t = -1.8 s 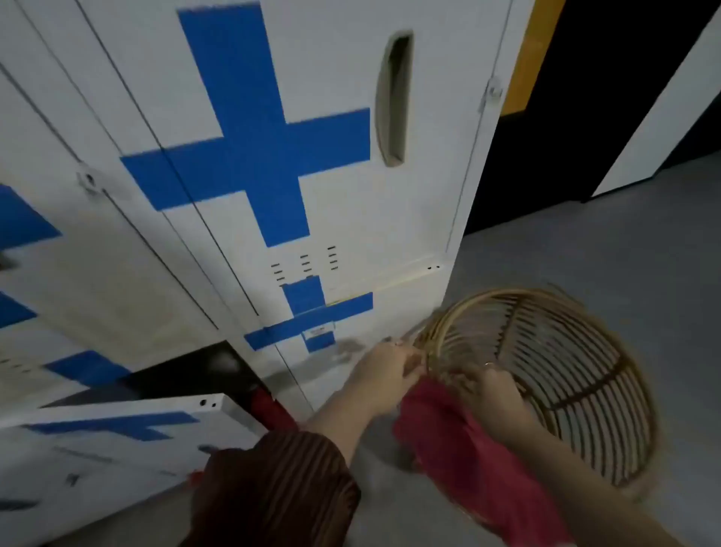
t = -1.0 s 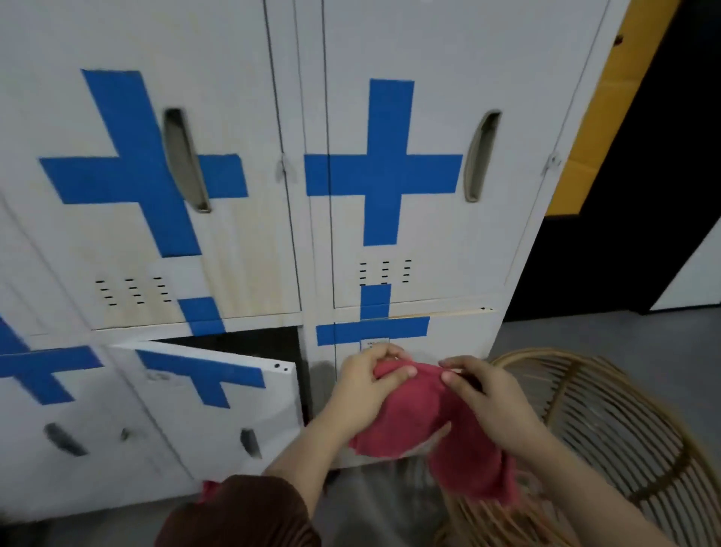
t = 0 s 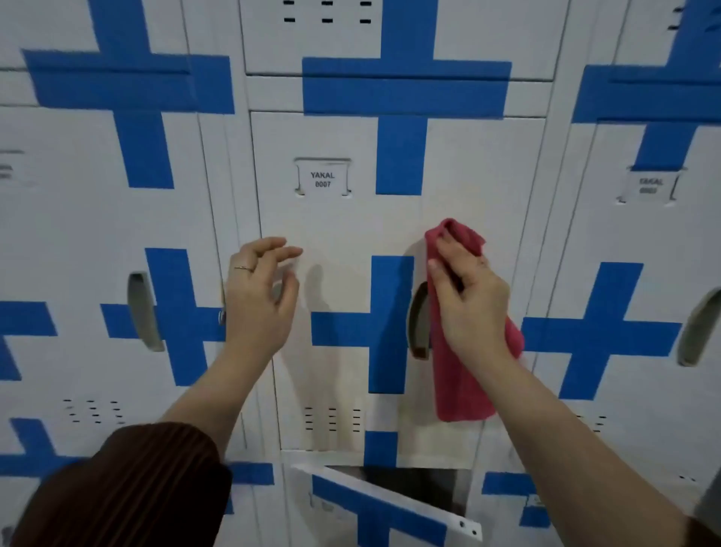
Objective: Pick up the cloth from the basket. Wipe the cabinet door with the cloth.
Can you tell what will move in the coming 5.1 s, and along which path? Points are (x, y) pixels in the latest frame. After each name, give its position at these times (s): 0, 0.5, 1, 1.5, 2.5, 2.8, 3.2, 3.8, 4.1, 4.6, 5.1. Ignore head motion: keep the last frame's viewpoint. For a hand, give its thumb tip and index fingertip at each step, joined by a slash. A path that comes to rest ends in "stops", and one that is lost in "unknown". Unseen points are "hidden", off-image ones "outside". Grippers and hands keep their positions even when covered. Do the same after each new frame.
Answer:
red cloth: (460, 333) (436, 287) (398, 267) (396, 290) (302, 359) (402, 331) (398, 331) (397, 418) (394, 411) (401, 421) (432, 431)
left hand: (287, 265)/(292, 249) (265, 240)/(252, 191) (270, 233)/(241, 180) (263, 229)/(239, 179) (252, 222)/(232, 177) (255, 222)/(231, 178) (256, 223)/(230, 179) stops
right hand: (437, 258)/(436, 227) (410, 235)/(423, 198) (368, 216)/(389, 172) (363, 244)/(376, 198) (282, 327)/(290, 284) (395, 281)/(443, 262) (403, 276)/(459, 270) (419, 370)/(473, 381) (411, 368)/(465, 372) (396, 396)/(426, 363) (405, 420)/(449, 369)

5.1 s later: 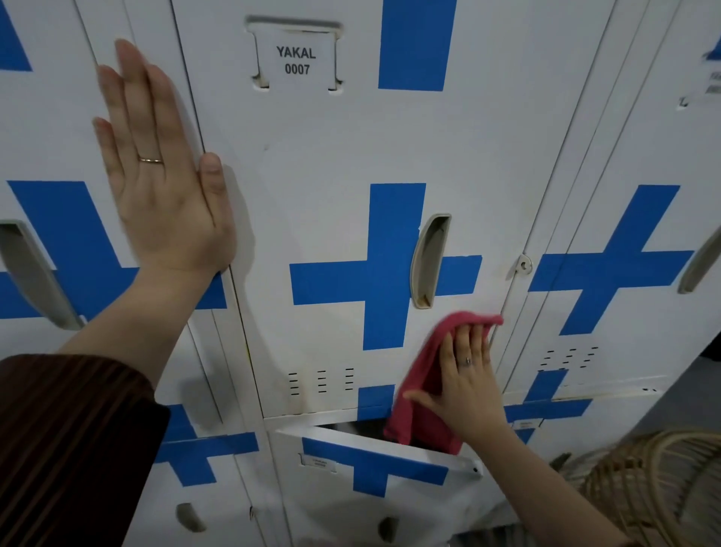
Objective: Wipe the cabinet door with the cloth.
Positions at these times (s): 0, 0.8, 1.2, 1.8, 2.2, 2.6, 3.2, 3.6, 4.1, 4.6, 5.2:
red cloth: (434, 383) (437, 386) (309, 372) (447, 356) (414, 338) (398, 293) (417, 320) (411, 418) (439, 400) (420, 314) (438, 336)
right hand: (405, 375)/(447, 316) (406, 428)/(421, 325) (275, 401)/(268, 333) (413, 376)/(450, 286) (367, 336)/(440, 241) (346, 293)/(423, 179) (371, 303)/(476, 229) (379, 400)/(441, 360) (412, 392)/(445, 333) (372, 309)/(452, 211) (388, 344)/(469, 247)

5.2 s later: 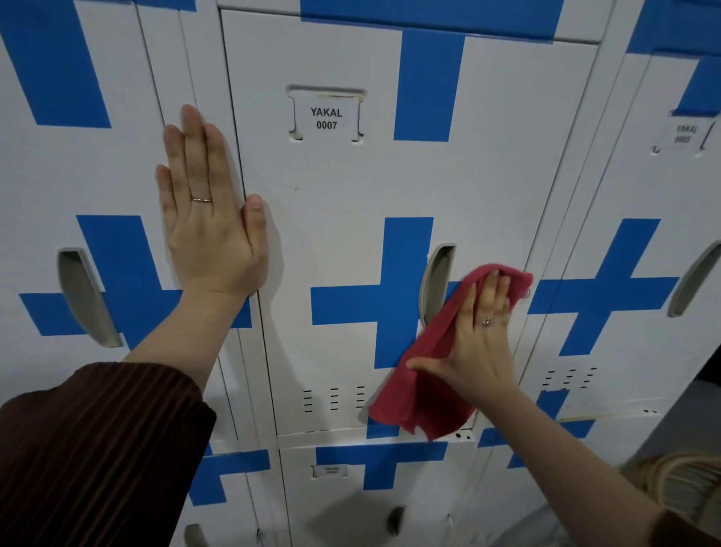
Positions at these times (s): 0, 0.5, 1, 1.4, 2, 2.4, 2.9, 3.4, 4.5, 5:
red cloth: (445, 355) (439, 354) (479, 404) (461, 341) (437, 320) (443, 299) (445, 293) (449, 296) (460, 281) (458, 287)
right hand: (398, 363)/(472, 273) (394, 348)/(473, 264) (463, 414)/(471, 356) (420, 346)/(475, 263) (401, 293)/(474, 221) (411, 261)/(509, 203) (417, 243)/(520, 201) (415, 255)/(521, 202) (413, 253)/(512, 175) (407, 272)/(504, 181)

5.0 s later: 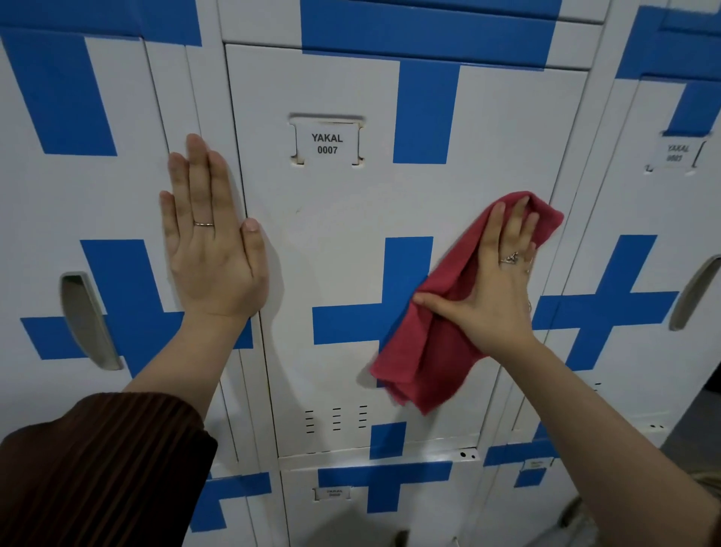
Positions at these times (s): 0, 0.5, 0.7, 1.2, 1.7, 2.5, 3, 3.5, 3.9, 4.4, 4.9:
red cloth: (460, 305) (465, 291) (464, 303) (465, 321) (454, 330) (449, 299) (465, 321) (468, 329) (450, 321) (435, 312) (438, 315)
right hand: (408, 290)/(502, 199) (414, 268)/(508, 189) (408, 302)/(494, 198) (408, 344)/(460, 222) (408, 320)/(462, 230) (437, 254)/(474, 202) (407, 332)/(465, 212) (417, 353)/(451, 231) (409, 317)/(455, 227) (432, 265)/(461, 219) (419, 274)/(464, 215)

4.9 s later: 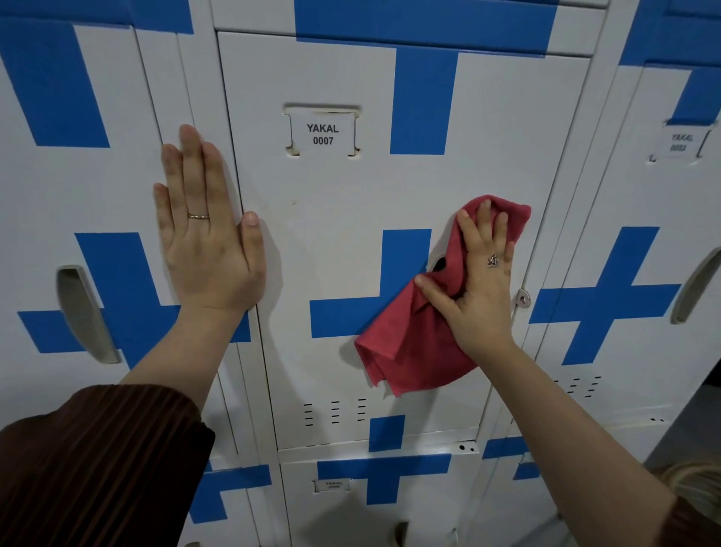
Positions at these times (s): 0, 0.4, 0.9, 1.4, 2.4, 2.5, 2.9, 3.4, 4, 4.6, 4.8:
red cloth: (437, 308) (463, 328) (452, 330) (451, 288) (490, 288) (494, 287) (491, 309) (479, 323) (481, 263) (479, 293) (478, 305)
right hand: (418, 267)/(463, 207) (411, 345)/(459, 229) (403, 327)/(458, 227) (428, 244)/(508, 174) (449, 259)/(531, 169) (445, 273)/(526, 175) (431, 326)/(491, 205) (427, 338)/(464, 226) (450, 234)/(501, 150) (436, 288)/(486, 190) (429, 324)/(474, 213)

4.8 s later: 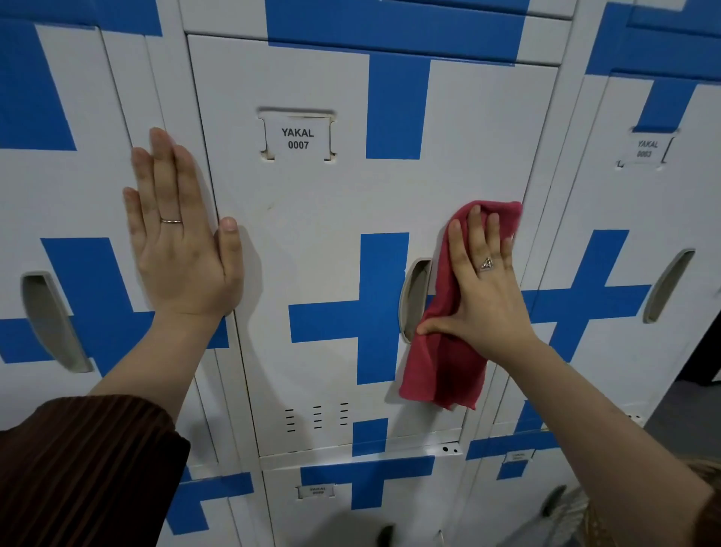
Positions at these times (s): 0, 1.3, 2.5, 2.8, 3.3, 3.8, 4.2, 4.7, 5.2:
red cloth: (456, 308) (456, 308) (434, 348) (435, 348) (428, 350) (425, 352) (439, 346) (453, 299) (452, 316)
right hand: (409, 327)/(451, 216) (408, 324)/(448, 210) (388, 351)/(435, 251) (396, 342)/(433, 254) (389, 346)/(433, 254) (392, 339)/(430, 259) (419, 328)/(429, 266) (426, 274)/(451, 199) (422, 293)/(458, 224)

